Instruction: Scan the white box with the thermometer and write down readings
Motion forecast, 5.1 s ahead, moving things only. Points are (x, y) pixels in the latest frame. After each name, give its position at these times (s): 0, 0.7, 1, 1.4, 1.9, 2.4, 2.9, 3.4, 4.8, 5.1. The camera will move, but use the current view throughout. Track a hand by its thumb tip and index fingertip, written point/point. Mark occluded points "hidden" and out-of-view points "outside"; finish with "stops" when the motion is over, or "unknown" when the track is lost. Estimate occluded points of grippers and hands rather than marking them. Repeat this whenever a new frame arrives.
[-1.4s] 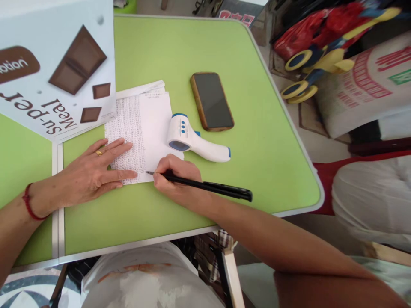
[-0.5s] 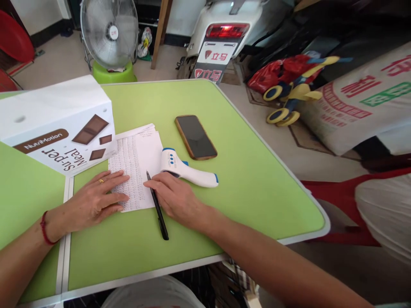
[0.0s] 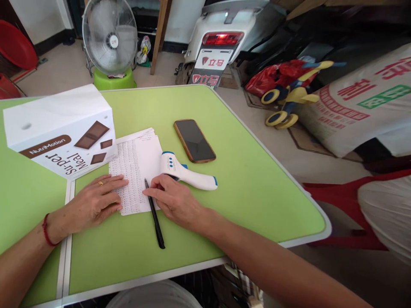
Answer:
white NutriMotion box: (64, 131) (64, 131) (64, 131) (66, 132) (93, 151) (99, 153) (100, 154) (100, 154) (101, 154) (95, 145)
white and blue infrared thermometer: (183, 173) (183, 173) (177, 170) (177, 169) (138, 202) (135, 203) (135, 204) (133, 207) (131, 209) (143, 200)
left hand: (121, 203)/(118, 206) (106, 194)/(102, 192) unknown
right hand: (157, 193)/(144, 193) (162, 190)/(153, 189) (178, 180)/(176, 160) (180, 177)/(179, 168) (126, 225)/(128, 214) (122, 228)/(127, 216) (120, 229)/(128, 218) (120, 232)/(126, 223) (117, 236)/(123, 221) (130, 224)/(137, 208)

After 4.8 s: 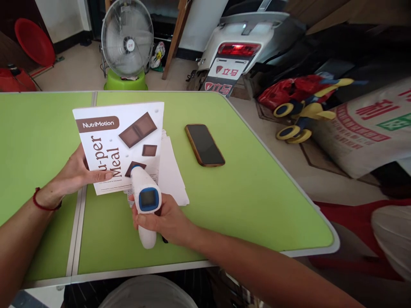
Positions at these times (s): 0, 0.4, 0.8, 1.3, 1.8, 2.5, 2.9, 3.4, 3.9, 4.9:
white NutriMotion box: (121, 146) (117, 136) (106, 127) (97, 124) (106, 120) stops
white and blue infrared thermometer: (146, 198) (161, 189) (188, 176) (188, 173) (193, 173) stops
black pen: (164, 238) (164, 238) (164, 238) (164, 238) (164, 238) (198, 198) (196, 211) (196, 212) (198, 212) (200, 212)
left hand: (116, 174)/(114, 154) (111, 171)/(102, 140) (104, 166)/(85, 132) (107, 161)/(97, 141) (117, 189)/(119, 183) (132, 204)/(146, 202) stops
right hand: (133, 220)/(136, 210) (148, 210)/(152, 198) (188, 186)/(184, 172) (191, 182)/(185, 164) (164, 200)/(157, 199) (163, 198)/(166, 197) (163, 201)/(165, 207) (163, 203)/(164, 209) (164, 202)/(166, 207) (165, 202)/(167, 208)

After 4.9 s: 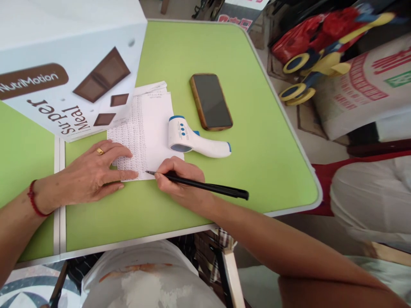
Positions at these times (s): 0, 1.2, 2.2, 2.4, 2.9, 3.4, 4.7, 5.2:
white NutriMotion box: (69, 64) (69, 64) (69, 64) (53, 71) (51, 73) (92, 106) (99, 106) (98, 107)
white and blue infrared thermometer: (193, 139) (193, 139) (193, 139) (193, 139) (182, 136) hidden (141, 176) (140, 176)
black pen: (197, 184) (199, 185) (159, 167) (156, 173) stops
left hand: (123, 181)/(138, 177) (122, 181)/(137, 177) (84, 152)/(35, 139) (76, 127)/outside (74, 129)/(56, 106) (92, 138)/(81, 119) (99, 141)/(90, 127) (99, 141)/(88, 121)
right hand: (159, 176)/(161, 182) (160, 176)/(164, 182) (153, 151)/(146, 151) (159, 153)/(143, 150) (190, 145)/(187, 138) unknown

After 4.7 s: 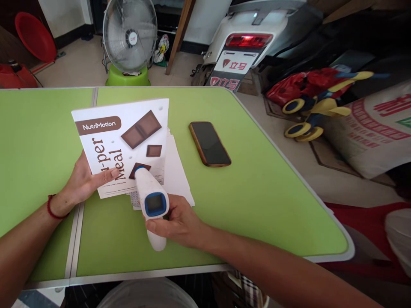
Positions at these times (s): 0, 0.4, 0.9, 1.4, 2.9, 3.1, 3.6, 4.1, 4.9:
white NutriMotion box: (123, 146) (123, 147) (122, 147) (120, 140) (110, 124) stops
white and blue infrared thermometer: (153, 202) (152, 202) (152, 202) (159, 200) (200, 176) stops
black pen: (166, 202) (166, 202) (166, 202) (166, 202) (166, 202) (167, 203) (234, 200) (210, 218) (207, 222)
left hand: (122, 172)/(115, 160) (122, 171)/(114, 156) (119, 181)/(118, 155) (116, 176)/(107, 152) (114, 185)/(116, 165) (135, 210)/(150, 191) (134, 211)/(149, 200) (132, 212)/(152, 210) unknown
right hand: (146, 225)/(152, 220) (144, 226)/(148, 218) (144, 228)/(148, 219) (157, 224)/(158, 210) (167, 194)/(170, 186) (160, 195)/(157, 188) (206, 179)/(204, 175) (169, 209)/(174, 209) (169, 210)/(171, 215)

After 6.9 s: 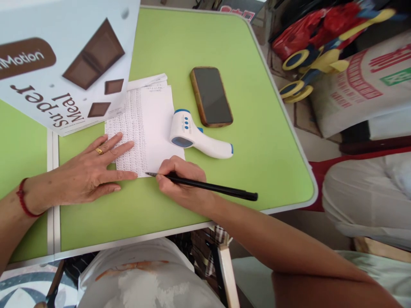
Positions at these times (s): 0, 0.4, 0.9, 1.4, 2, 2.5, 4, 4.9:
white NutriMotion box: (67, 62) (67, 62) (67, 62) (67, 62) (67, 62) (29, 45) (94, 100) (95, 100)
white and blue infrared thermometer: (195, 137) (195, 137) (195, 137) (195, 137) (195, 137) (195, 137) (141, 167) (141, 167)
black pen: (202, 185) (204, 184) (205, 184) (211, 194) (168, 164) (167, 150) stops
left hand: (117, 181)/(137, 179) (118, 183)/(137, 178) (117, 181)/(137, 179) (116, 182)/(137, 179) (116, 181)/(115, 179) (49, 105)/(48, 103) (95, 138)/(82, 114) (97, 141)/(85, 123)
right hand: (160, 176)/(164, 182) (162, 175)/(166, 180) (162, 174)/(167, 180) (173, 167)/(170, 168) (163, 149)/(152, 148) (186, 144)/(173, 127) (136, 201)/(132, 183) (137, 200)/(135, 182)

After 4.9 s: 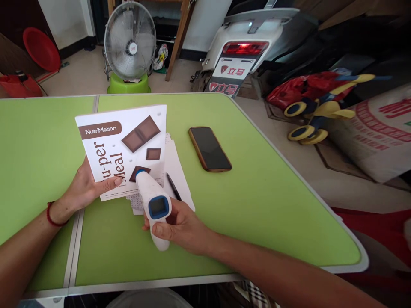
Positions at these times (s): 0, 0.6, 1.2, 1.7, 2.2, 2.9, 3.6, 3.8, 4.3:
white NutriMotion box: (125, 151) (124, 152) (106, 133) (102, 131) (99, 128) stops
white and blue infrared thermometer: (155, 203) (155, 205) (189, 183) (200, 175) (198, 176) (204, 177) stops
black pen: (176, 192) (176, 192) (176, 192) (176, 192) (176, 192) (182, 201) (205, 203) (183, 199) (186, 198)
left hand: (125, 180)/(116, 166) (120, 185)/(118, 161) (113, 174)/(108, 160) unknown
right hand: (152, 230)/(150, 216) (153, 233)/(151, 215) (186, 209)/(176, 180) (208, 185)/(199, 174) (206, 185)/(197, 172) (178, 200)/(171, 184) (179, 198)/(169, 193) (166, 208)/(165, 197) (171, 210)/(170, 194)

